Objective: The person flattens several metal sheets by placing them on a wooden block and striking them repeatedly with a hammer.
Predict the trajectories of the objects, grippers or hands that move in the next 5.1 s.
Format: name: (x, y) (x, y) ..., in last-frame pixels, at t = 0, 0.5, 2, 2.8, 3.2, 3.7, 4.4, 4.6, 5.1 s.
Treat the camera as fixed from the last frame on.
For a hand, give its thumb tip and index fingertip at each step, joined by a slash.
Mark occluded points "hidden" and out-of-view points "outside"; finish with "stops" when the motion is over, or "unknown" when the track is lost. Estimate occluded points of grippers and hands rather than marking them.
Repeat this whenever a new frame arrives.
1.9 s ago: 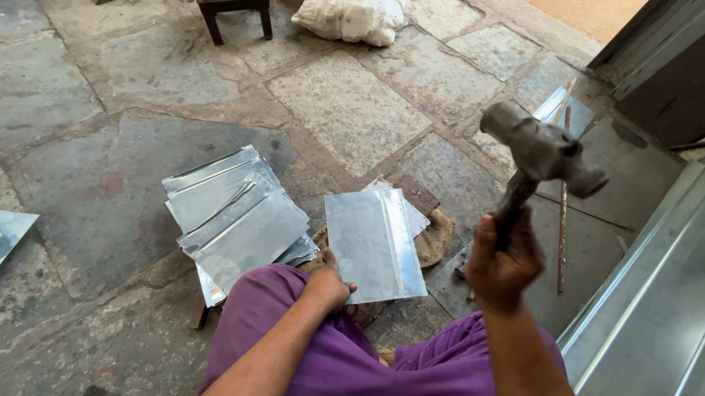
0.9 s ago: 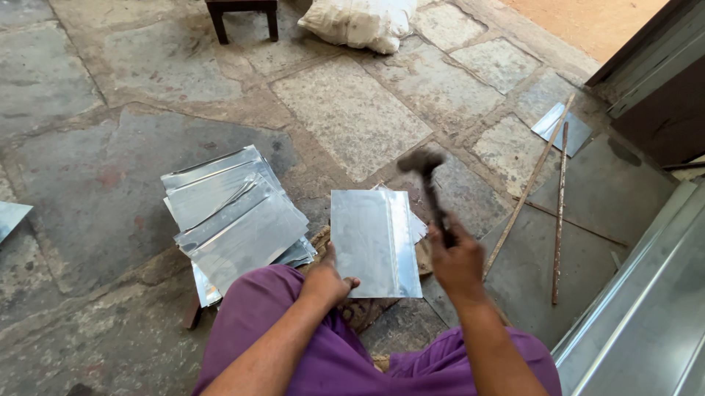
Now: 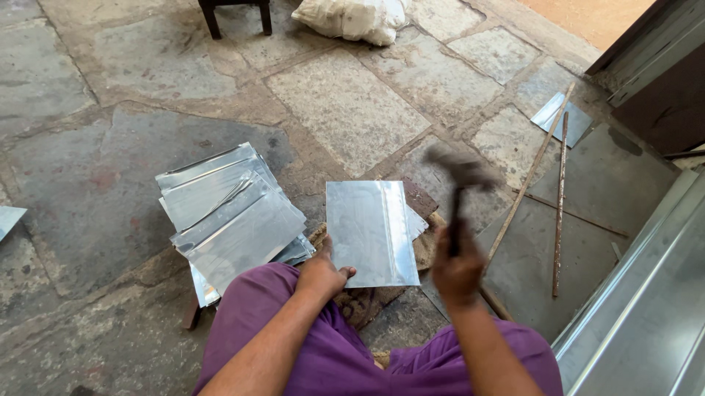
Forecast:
ball-peen hammer: (457, 200) (541, 172) (420, 223) (491, 174) (421, 221) (405, 249) (416, 238) (447, 235) (413, 263)
ridged metal sheet: (370, 233) (371, 229) (370, 221) (369, 214) (366, 214) (363, 212) stops
left hand: (355, 270)/(322, 233) (353, 265)/(323, 231) (348, 251)/(327, 247) (344, 242)/(324, 239) (341, 238)/(324, 236) (337, 241)/(320, 240) (331, 239)/(316, 239) stops
right hand: (440, 231)/(447, 218) (490, 220)/(497, 207) (424, 248)/(431, 227) (471, 228)/(480, 211) (426, 256)/(431, 241) (405, 270)/(416, 254) (421, 276)/(430, 262) (436, 273)/(440, 261) (416, 291)/(418, 275)

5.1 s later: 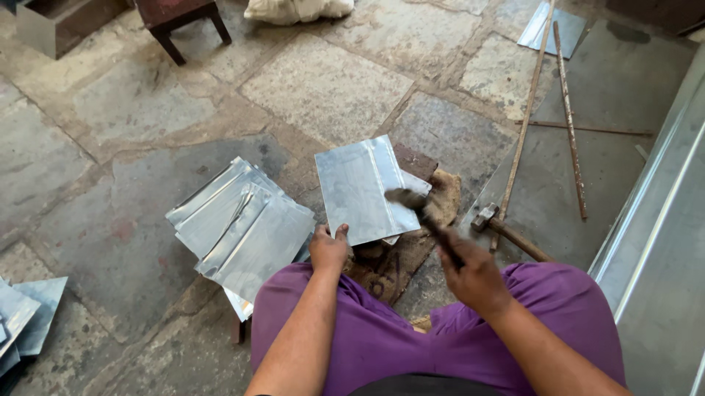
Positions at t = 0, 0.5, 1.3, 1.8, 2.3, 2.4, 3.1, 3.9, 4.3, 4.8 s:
ball-peen hammer: (430, 223) (425, 231) (423, 222) (425, 230) (426, 228) (425, 230) (410, 221) (419, 209) (412, 215) (584, 85)
ridged metal sheet: (366, 191) (361, 192) outside outside outside outside outside outside outside hidden
ridged metal sheet: (258, 242) (258, 242) (258, 242) (258, 242) (257, 247) (246, 243) (296, 229) (374, 232) (337, 224) (359, 229)
left hand: (344, 224)/(330, 229) (333, 224)/(329, 226) (70, 262)/(51, 270) (253, 288)/(261, 294) (256, 279)/(247, 284) (235, 274)/(227, 275) (197, 218)/(212, 222) (339, 245)/(341, 247) (319, 234)/(317, 235) (338, 240)/(321, 220)
right hand: (439, 249)/(437, 233) (438, 259)/(441, 234) (425, 252)/(430, 223) (430, 258)/(441, 242) (428, 256)/(436, 237) (427, 257)/(435, 238) (419, 236)/(427, 215) (415, 221)/(417, 208) (417, 234)/(415, 235) (507, 169)/(528, 140)

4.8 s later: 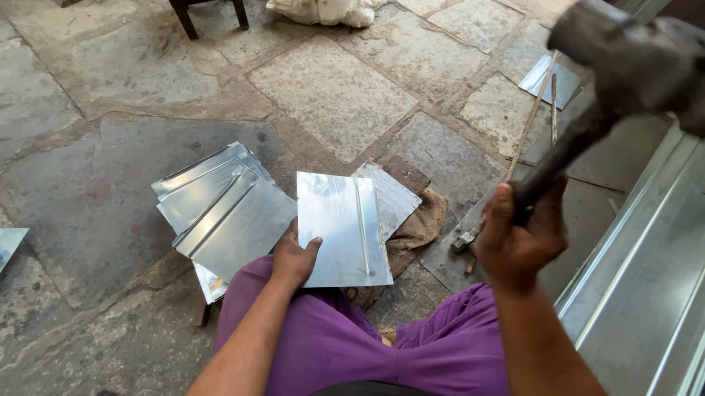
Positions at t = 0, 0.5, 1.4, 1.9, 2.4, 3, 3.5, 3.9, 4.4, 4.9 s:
ball-peen hammer: (584, 130) (456, 125) (469, 170) (562, 109) (457, 124) (432, 149) (417, 203) (495, 194) (534, 139) (464, 161)
ridged metal sheet: (343, 230) (341, 226) (341, 221) (340, 219) (338, 214) (336, 212) (335, 210) (338, 197) (334, 192) (334, 191)
left hand: (319, 239)/(305, 215) (317, 235)/(299, 208) (317, 232)/(302, 208) (314, 228)/(303, 206) (314, 224)/(305, 200) (311, 223)/(300, 201) (310, 220)/(297, 199) (314, 207)/(298, 184) (310, 199)/(296, 177) (310, 199)/(299, 179)
right hand: (499, 196)/(523, 172) (455, 186)/(471, 162) (444, 210)/(447, 201) (493, 197)/(503, 173) (457, 196)/(472, 172) (440, 207)/(452, 183) (424, 244)/(432, 222) (460, 231)/(461, 229) (490, 213)/(497, 200) (469, 225)/(480, 200)

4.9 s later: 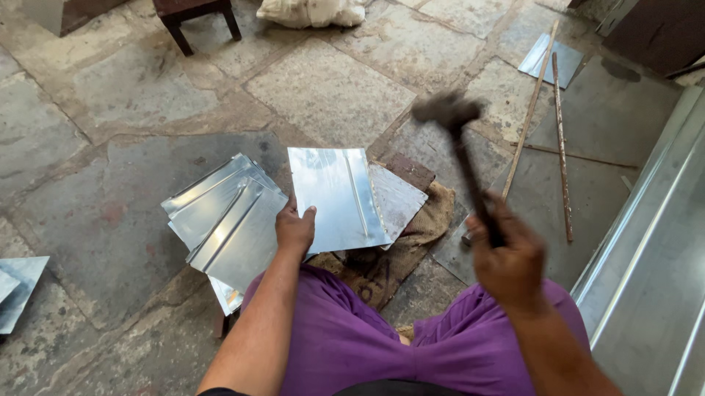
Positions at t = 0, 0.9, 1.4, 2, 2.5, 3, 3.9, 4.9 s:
ball-peen hammer: (464, 160) (418, 238) (471, 238) (460, 242) (507, 134) (417, 174) (490, 102) (410, 165)
ridged metal sheet: (336, 199) (333, 202) (374, 151) (351, 210) (357, 230) (359, 230) (356, 227) (355, 226)
left hand: (313, 208)/(300, 189) (308, 211)/(297, 206) (327, 183)/(321, 186) (327, 217)/(303, 218) (340, 244)/(304, 219) (341, 243)/(307, 221) (338, 240)/(306, 218) (337, 238)/(306, 219)
right hand: (474, 224)/(484, 198) (440, 281)/(446, 259) (465, 251)/(468, 258) (456, 262)/(454, 263) (485, 202)/(501, 172) (428, 209)/(432, 185) (461, 177)/(480, 151) (417, 186)/(422, 160)

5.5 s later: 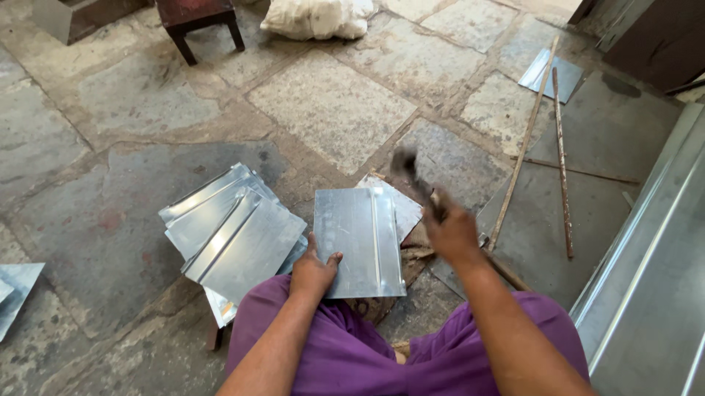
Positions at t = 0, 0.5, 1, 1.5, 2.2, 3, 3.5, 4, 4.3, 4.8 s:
ball-peen hammer: (420, 185) (429, 198) (513, 154) (530, 101) (561, 118) (472, 196) (599, 135) (495, 128) (439, 208) (581, 157)
ridged metal sheet: (358, 242) (359, 241) (358, 240) (358, 236) (358, 235) (358, 231) stops
right hand: (423, 205)/(431, 189) (427, 215)/(431, 196) (476, 192)/(488, 169) (499, 156)/(512, 136) (513, 176)/(532, 150) (452, 212)/(455, 205) (526, 178)/(553, 150) (481, 182)/(493, 162) (433, 226)/(440, 198) (511, 196)/(510, 184)

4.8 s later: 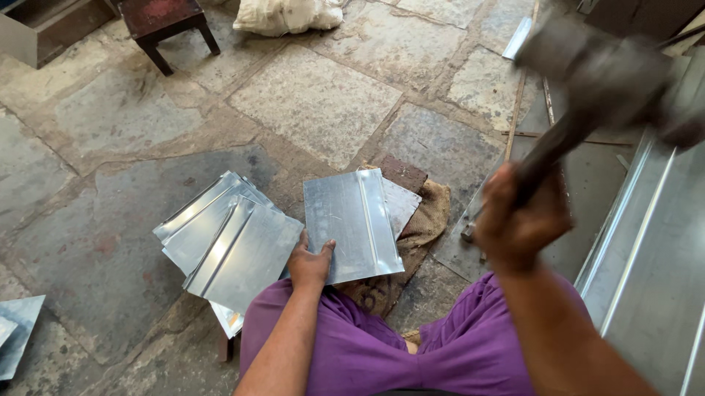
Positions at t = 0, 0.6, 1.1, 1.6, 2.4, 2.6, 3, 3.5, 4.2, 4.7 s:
ball-peen hammer: (567, 134) (574, 132) (482, 111) (424, 189) (480, 126) (501, 193) (486, 120) (417, 199) (419, 180) (405, 222)
ridged metal sheet: (351, 225) (351, 226) (348, 223) (350, 223) (346, 222) (346, 222) (340, 217) stops
right hand: (501, 180)/(499, 168) (510, 184)/(517, 167) (477, 169)/(488, 143) (431, 217)/(438, 192) (471, 190)/(481, 169) (464, 217)/(463, 211) (476, 177)/(486, 152) (425, 226)/(429, 199) (435, 218)/(442, 187) (418, 256)/(416, 236)

